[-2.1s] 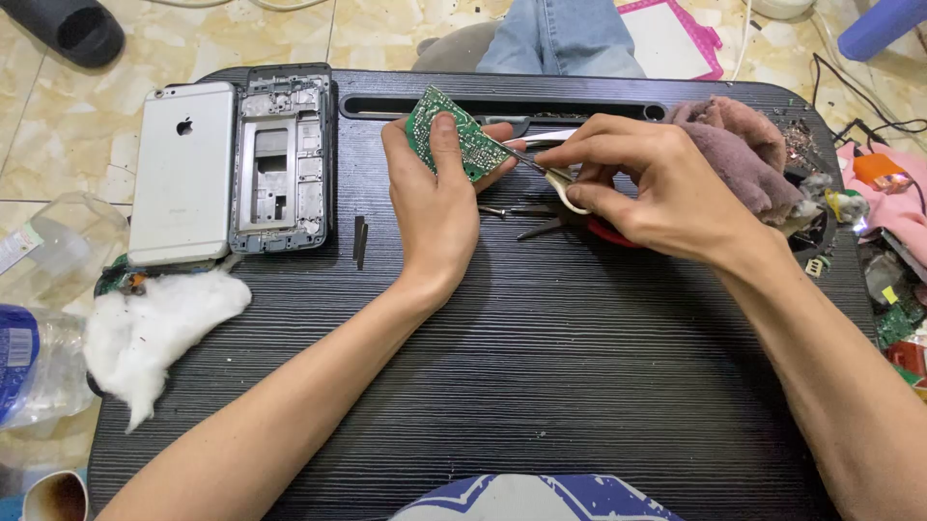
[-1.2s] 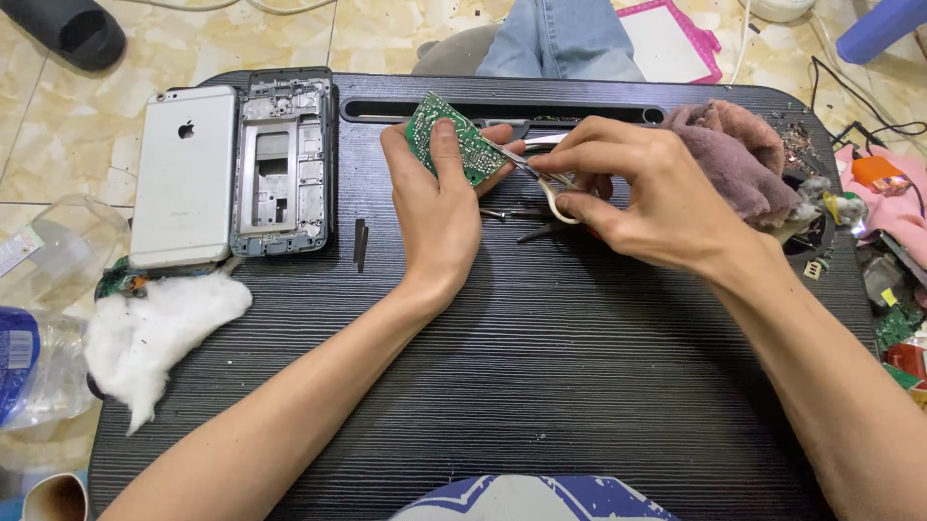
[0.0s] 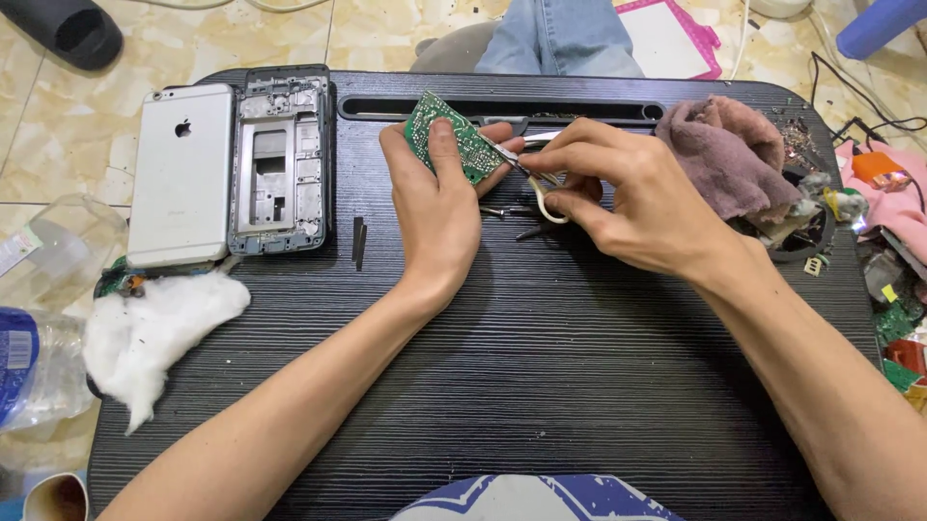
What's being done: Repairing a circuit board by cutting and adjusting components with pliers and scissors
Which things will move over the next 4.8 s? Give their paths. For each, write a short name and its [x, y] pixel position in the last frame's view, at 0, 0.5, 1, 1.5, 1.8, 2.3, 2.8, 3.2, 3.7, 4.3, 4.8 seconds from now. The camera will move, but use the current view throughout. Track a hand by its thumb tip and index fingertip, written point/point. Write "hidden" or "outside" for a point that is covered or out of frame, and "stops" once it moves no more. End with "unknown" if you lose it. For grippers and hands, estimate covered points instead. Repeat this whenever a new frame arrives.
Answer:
green circuit board: [449, 139] [451, 139] [456, 140] [459, 138] [461, 138] [465, 142] [467, 146] [473, 150] [476, 152] [477, 152] [469, 147]
left hand: [438, 123]/[445, 135] [440, 122]/[447, 134] [442, 122]/[446, 129] [446, 120]/[453, 128] [447, 120]/[454, 124] [451, 121]/[460, 131] [457, 124]/[458, 122] [460, 125]/[465, 123] [462, 126]/[467, 127] [464, 128]/[472, 129] [453, 126]/[459, 123]
right hand: [542, 199]/[519, 163] [535, 200]/[510, 163] [540, 193]/[512, 157] [540, 189]/[514, 148] [548, 180]/[518, 147] [545, 193]/[519, 151] [542, 193]/[518, 152] [548, 186]/[523, 150] [556, 181]/[525, 151] [552, 182]/[524, 152] [546, 179]/[521, 148]

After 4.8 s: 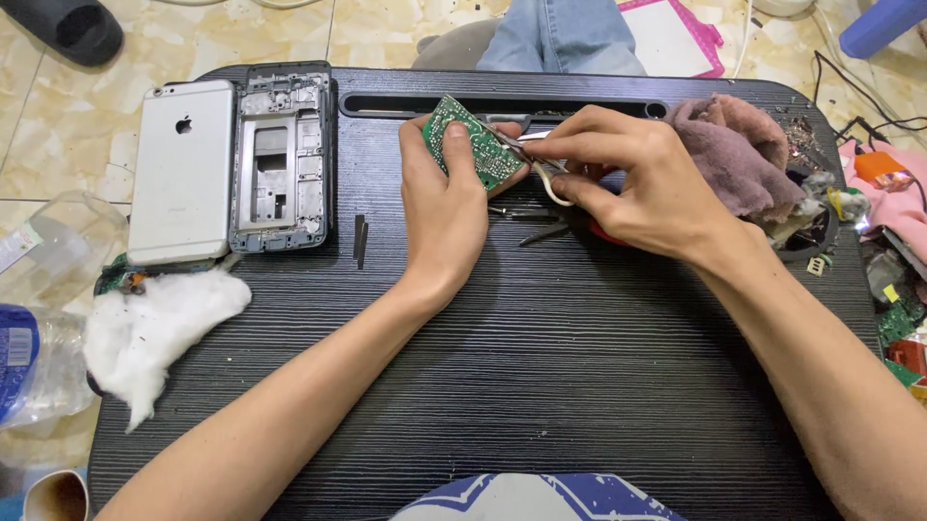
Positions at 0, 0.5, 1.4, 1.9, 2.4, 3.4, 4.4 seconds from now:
green circuit board: [471, 145] [469, 142] [484, 149] [493, 158] [494, 162] [499, 165] [503, 172]
small white-handled scissors: [535, 162] [536, 160] [560, 140] [563, 147] [560, 149] [565, 157] [578, 163]
left hand: [455, 124]/[461, 121] [451, 122]/[459, 120] [488, 124]/[482, 108] [514, 127]/[504, 114] [517, 128]/[507, 115] [528, 132]/[520, 120] [536, 141]/[534, 131]
right hand: [548, 178]/[523, 147] [557, 172]/[529, 141] [585, 159]/[560, 121] [592, 158]/[558, 137] [581, 158]/[554, 137] [586, 182]/[549, 134] [607, 188]/[555, 144]

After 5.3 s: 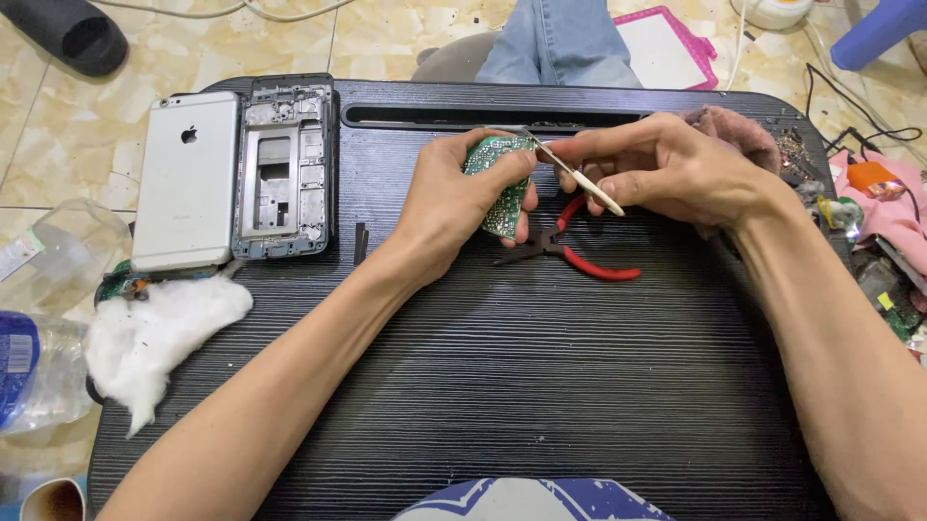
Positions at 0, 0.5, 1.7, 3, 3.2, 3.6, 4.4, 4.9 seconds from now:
left hand: [536, 153]/[539, 160] [539, 153]/[539, 149] [542, 172]/[537, 158] [547, 166]/[538, 158] [541, 160]/[543, 147] [536, 150]/[541, 143] [541, 161]/[533, 153] [536, 146]/[542, 155]
right hand: [603, 199]/[548, 152] [584, 204]/[540, 155] [592, 210]/[544, 168] [586, 231]/[536, 183] [591, 228]/[545, 178] [590, 220]/[543, 171] [575, 227]/[534, 190] [585, 214]/[527, 174]

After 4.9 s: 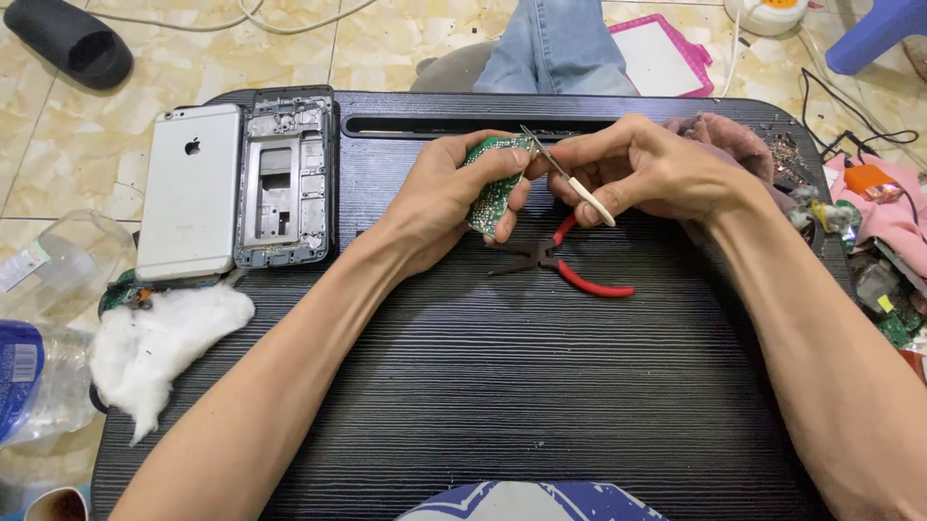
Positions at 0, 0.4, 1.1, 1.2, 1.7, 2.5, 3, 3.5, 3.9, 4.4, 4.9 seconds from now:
green circuit board: [498, 181] [498, 179] [493, 173] [493, 175] [498, 182] [466, 152] [465, 144] [470, 159] [474, 163] [475, 161] [474, 153]
small white-handled scissors: [571, 179] [573, 176] [572, 173] [576, 171] [575, 175] [567, 166] [556, 173] [541, 169] [538, 176] [535, 166] [599, 179]
left hand: [528, 152]/[535, 160] [532, 150]/[533, 140] [520, 141]/[529, 136] [521, 144]/[527, 136] [529, 164]/[529, 146] [476, 127]/[458, 95] [517, 151]/[464, 98] [516, 146]/[483, 122] [515, 155]/[485, 135] [513, 153]/[489, 145] [487, 145]/[470, 125]
right hand: [577, 218]/[521, 179] [580, 217]/[535, 176] [585, 218]/[542, 177] [585, 209]/[540, 172] [584, 214]/[533, 178] [580, 198]/[558, 164] [561, 190]/[537, 157] [546, 174]/[525, 151] [548, 196]/[522, 160] [512, 183]/[521, 157] [591, 190]/[575, 192]

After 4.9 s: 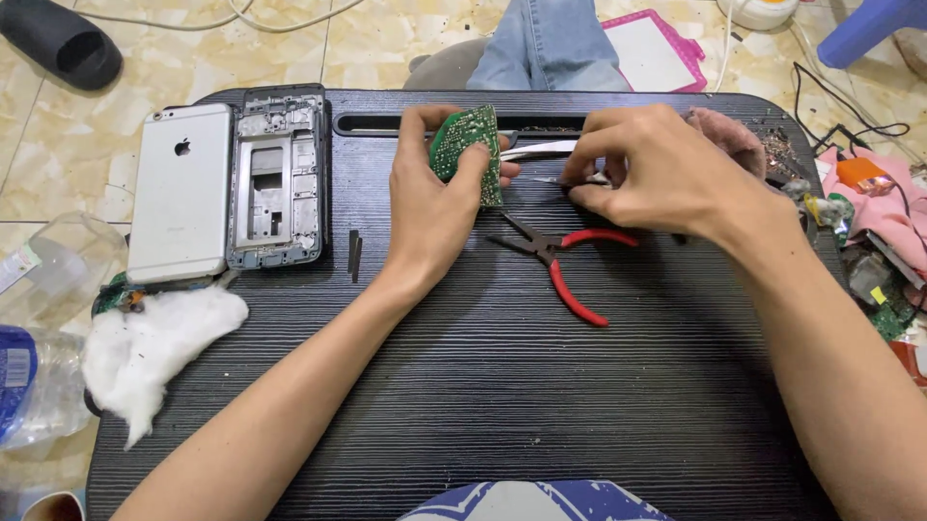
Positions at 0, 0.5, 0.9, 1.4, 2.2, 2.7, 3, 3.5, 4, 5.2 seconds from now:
green circuit board: [468, 153] [453, 146] [438, 133] [451, 138] [427, 145] [363, 132] [347, 108] [384, 135] [378, 136] [387, 138]
small white-handled scissors: [594, 178] [620, 171] [620, 171] [620, 171] [620, 171] [620, 171] [620, 171] [605, 178] [513, 176] [477, 150]
red-handled pliers: [553, 252] [553, 252] [551, 245] [540, 204] [462, 173] [411, 152] [408, 125] [429, 154] [425, 152] [434, 158]
curved metal tweezers: [545, 148] [545, 148] [545, 148] [545, 148] [545, 148] [526, 153] [454, 169] [475, 170] [467, 169] [460, 175]
mauve cloth: [727, 149] [727, 149] [727, 149] [727, 149] [727, 149] [727, 149] [727, 149] [727, 149] [727, 149] [489, 279]
left hand: [481, 145]/[463, 125] [462, 138]/[446, 120] [445, 125]/[428, 111] [455, 125]/[446, 105] [464, 126]/[428, 95] [383, 130]/[353, 92] [375, 98]/[338, 56] [406, 129]/[381, 97] [399, 128]/[373, 96] [410, 135]/[389, 102]
right hand: [586, 189]/[570, 190] [548, 183]/[556, 174] [520, 240]/[536, 216] [522, 211]/[536, 187] [456, 122]/[461, 130] [541, 155]/[535, 148] [478, 169]/[482, 171] [615, 183]/[610, 158] [529, 171]/[518, 164] [469, 274]/[466, 235]

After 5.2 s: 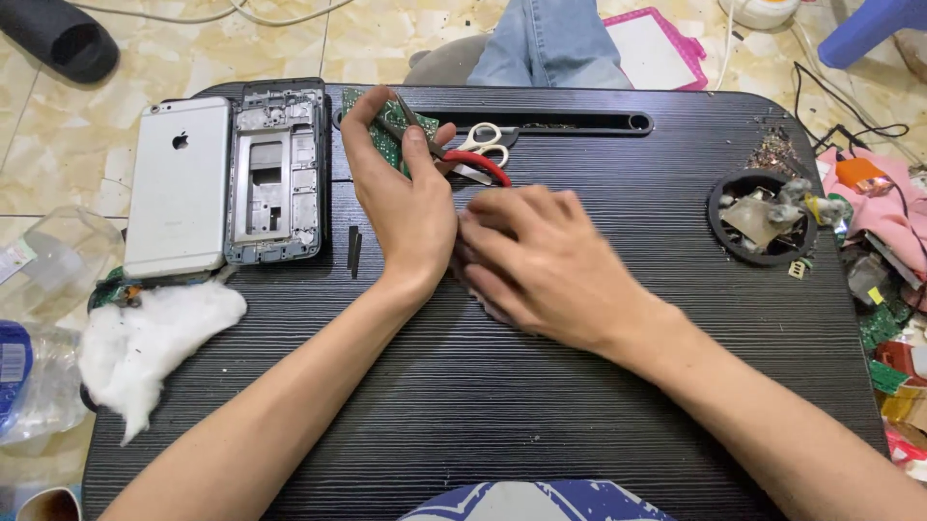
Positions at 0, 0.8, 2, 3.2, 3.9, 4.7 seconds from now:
green circuit board: [388, 133] [386, 138] [411, 151] [449, 148] [468, 145] [424, 143]
small white-handled scissors: [479, 146] [473, 135] [480, 161] [628, 170] [637, 166] [637, 166]
red-handled pliers: [436, 153] [434, 147] [470, 154] [504, 159] [543, 174] [644, 167]
curved metal tweezers: [463, 171] [460, 163] [379, 138] [394, 138] [399, 143] [477, 159]
mauve cloth: [492, 275] [535, 218] [674, 140] [724, 151] stops
left hand: [411, 130]/[391, 96] [404, 132]/[384, 99] [434, 145]/[416, 111] [473, 145]/[455, 104] [503, 141]/[488, 101] [394, 139]/[396, 113]
right hand: [470, 271]/[467, 232] [541, 205]/[520, 174] [675, 113]/[695, 98] [634, 167]/[623, 136] [540, 207]/[534, 143] [474, 195]/[480, 165]

